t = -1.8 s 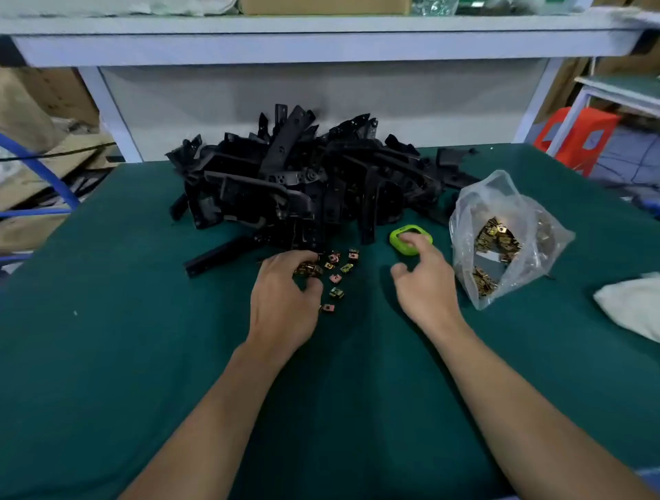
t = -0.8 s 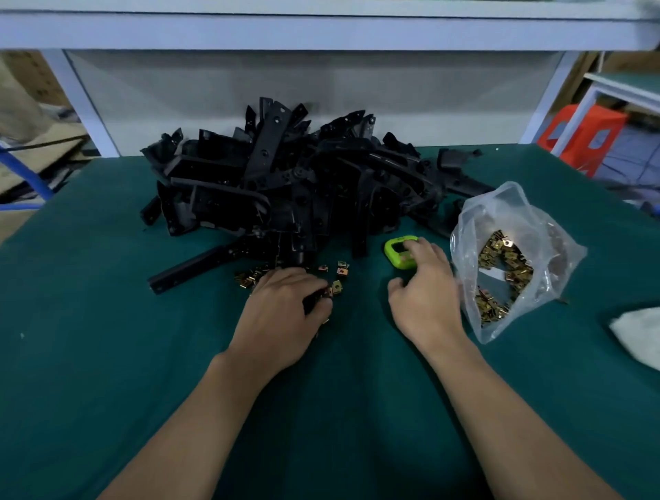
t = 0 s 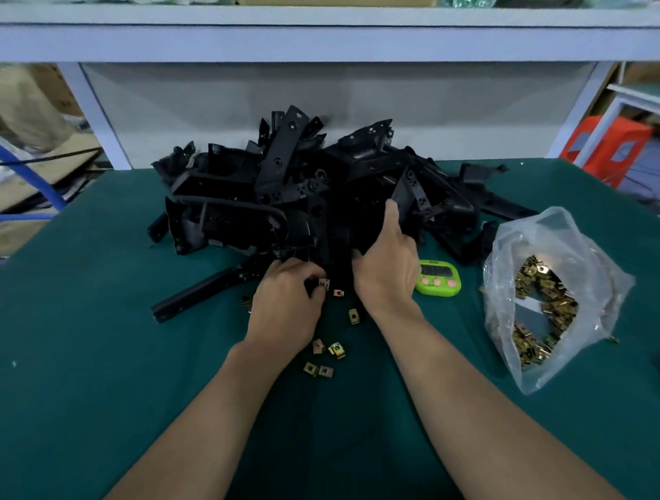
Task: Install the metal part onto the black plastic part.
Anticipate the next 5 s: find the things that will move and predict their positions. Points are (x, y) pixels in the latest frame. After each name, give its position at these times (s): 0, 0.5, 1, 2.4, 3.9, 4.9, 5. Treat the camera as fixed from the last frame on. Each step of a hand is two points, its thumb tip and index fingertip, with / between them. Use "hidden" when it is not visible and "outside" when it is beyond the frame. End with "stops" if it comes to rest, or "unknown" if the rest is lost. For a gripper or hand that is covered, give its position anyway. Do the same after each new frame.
black plastic bracket: (384, 206) (399, 206) (362, 227) (357, 279) (362, 302) (355, 312) (355, 311)
left hand: (319, 286)/(322, 276) (315, 266)/(311, 256) (308, 280)/(281, 236) (313, 242)/(325, 215) (331, 318)/(333, 290) (326, 315)/(329, 299) (326, 315)/(328, 295)
right hand: (358, 248)/(393, 200) (424, 248)/(416, 206) (410, 257)/(423, 243) (365, 295)/(350, 268) (379, 313)/(366, 295) (381, 311)/(358, 293) (385, 310)/(362, 294)

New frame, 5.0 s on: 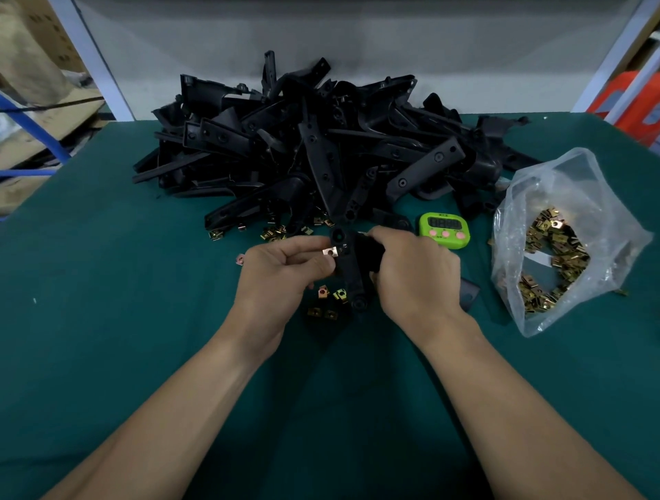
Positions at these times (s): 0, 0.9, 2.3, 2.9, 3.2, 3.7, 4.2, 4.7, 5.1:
black plastic bracket: (361, 260) (349, 259) (374, 253) (378, 250) (390, 244) (361, 255) (342, 271) (361, 260) (377, 250)
brass metal clip: (330, 252) (321, 257) (359, 232) (364, 229) (381, 219) (349, 229) (327, 259) (346, 244) (364, 232)
brass metal clip: hidden hidden hidden hidden (297, 269) (296, 260) (294, 250) (293, 241) (330, 257)
left hand: (332, 260)/(335, 240) (335, 252)/(312, 202) (312, 261)/(315, 272) (317, 262)/(314, 274) (323, 268)/(311, 278) (333, 264)/(321, 270) (328, 262)/(326, 280) (286, 226)/(296, 241) (328, 265)/(333, 242)
right hand: (391, 259)/(369, 243) (376, 260)/(361, 237) (383, 266)/(378, 246) (384, 265)/(377, 245) (388, 253)/(393, 237) (350, 267)/(350, 263) (335, 269)/(346, 272) (355, 266)/(352, 238) (381, 258)/(380, 235)

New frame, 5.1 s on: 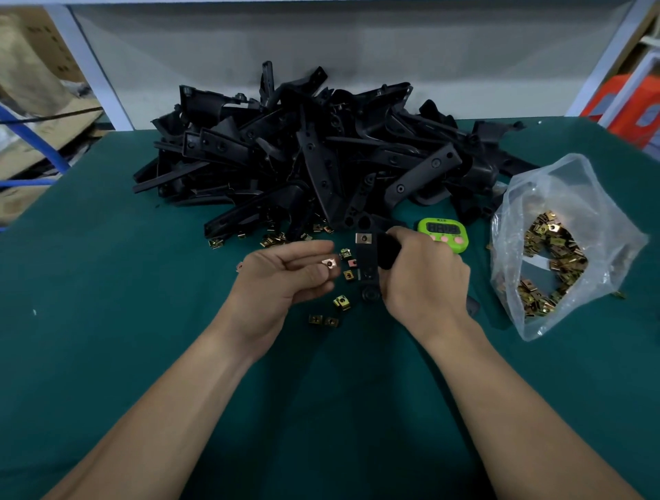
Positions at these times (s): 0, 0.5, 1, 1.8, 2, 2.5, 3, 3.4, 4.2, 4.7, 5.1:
black plastic bracket: (376, 256) (370, 263) (369, 266) (366, 265) (363, 268) (360, 273) (363, 265) (367, 264) (352, 250) (358, 236) (497, 174)
brass metal clip: (363, 238) (357, 249) (354, 255) (350, 252) (346, 255) (344, 263) (351, 249) (351, 249) (338, 233) (325, 222) (482, 101)
brass metal clip: (330, 264) (348, 286) (348, 290) (349, 289) (346, 294) (340, 299) (345, 285) (350, 284) (333, 269) hidden hidden
left hand: (328, 272)/(333, 249) (342, 295)/(347, 268) (343, 298)/(353, 275) (350, 298)/(354, 270) (344, 302)/(351, 275) (334, 309)/(342, 275) (342, 287)/(340, 260) (349, 286)/(346, 258) (356, 265)/(331, 300) (332, 255)/(325, 271) (449, 133)/(454, 140)
right hand: (380, 264)/(379, 241) (383, 267)/(378, 251) (385, 269)/(378, 260) (392, 266)/(374, 253) (392, 268)/(374, 255) (380, 277)/(369, 264) (386, 272)/(379, 262) (394, 266)/(380, 254) (353, 263)/(362, 215) (369, 260)/(359, 247) (497, 225)/(484, 174)

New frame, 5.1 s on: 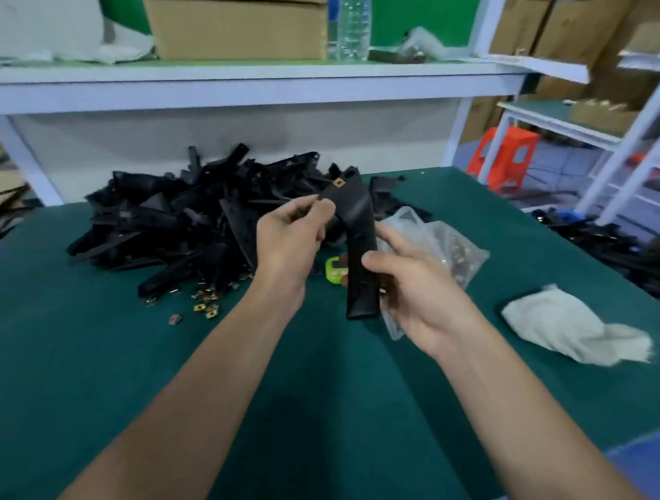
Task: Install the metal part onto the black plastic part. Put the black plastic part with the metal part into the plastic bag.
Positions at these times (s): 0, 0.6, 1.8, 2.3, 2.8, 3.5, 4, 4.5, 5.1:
black plastic bracket: (358, 227) (658, 287) hidden hidden hidden hidden hidden hidden hidden
black plastic bracket: hidden hidden (299, 206) (267, 214) (291, 225) (293, 250) (283, 284) (311, 280) (303, 287)
left hand: (325, 202)/(329, 207) (628, 230)/(614, 254) (276, 216)/(273, 215) (255, 264)/(236, 230) (230, 250)/(220, 213) (293, 301)/(294, 274) (252, 270)/(248, 301) (274, 305)/(271, 300) (275, 294)/(276, 294)
right hand: (360, 261)/(352, 227) outside/(653, 298) (306, 222)/(309, 192) (271, 252)/(264, 223) (300, 237)/(286, 218) (270, 259)/(259, 260) (270, 300)/(273, 296) (317, 294)/(315, 286) (314, 300)/(310, 298)

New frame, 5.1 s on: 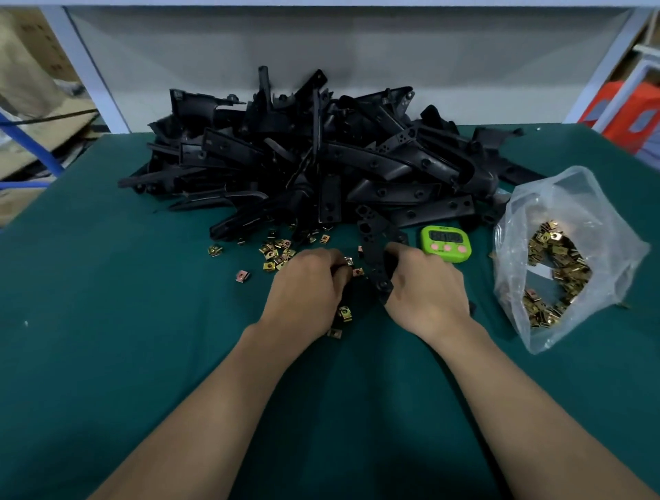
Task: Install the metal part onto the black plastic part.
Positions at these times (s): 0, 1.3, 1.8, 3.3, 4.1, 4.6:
black plastic bracket: (378, 260) (375, 273) (369, 275) (352, 265) (404, 250) (384, 261)
brass metal clip: (348, 262) (351, 265) (349, 267) (326, 264) (397, 224) (371, 240)
left hand: (345, 264)/(344, 264) (355, 272)/(351, 241) (344, 267)/(340, 238) (357, 261)/(328, 213) (327, 276)/(338, 244) (343, 271)/(351, 265)
right hand: (391, 277)/(387, 274) (396, 279)/(384, 267) (400, 278)/(386, 269) (378, 275)/(369, 257) (395, 260)/(406, 265) (379, 274)/(385, 262)

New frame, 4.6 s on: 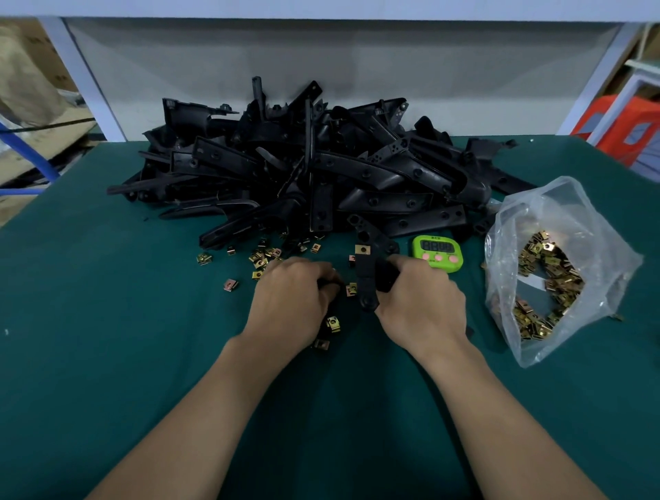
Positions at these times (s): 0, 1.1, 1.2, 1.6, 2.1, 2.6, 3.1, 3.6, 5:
black plastic bracket: (375, 271) (372, 279) (373, 280) (372, 286) (368, 263) (351, 258) (358, 256) (355, 260) (363, 253)
brass metal clip: (362, 249) (358, 267) (358, 267) (355, 282) (352, 253) (330, 249) (345, 239) (338, 244) (347, 239)
brass metal clip: hidden (354, 301) (356, 302) (361, 318) (348, 287) (321, 283) (333, 274) (334, 278) (335, 272)
left hand: (333, 280)/(341, 275) (346, 305)/(359, 281) (349, 309)/(362, 282) (350, 319)/(375, 286) (369, 296)/(366, 266) (340, 284)/(344, 241) (357, 273)/(334, 298) (337, 274)/(342, 303) (339, 280)/(336, 293)
right hand: (370, 284)/(376, 272) (386, 285)/(385, 273) (380, 285)/(384, 272) (398, 285)/(391, 279) (371, 275)/(386, 273) (350, 275)/(371, 272) (352, 275)/(364, 276) (348, 279)/(366, 279) (359, 273)/(384, 284)

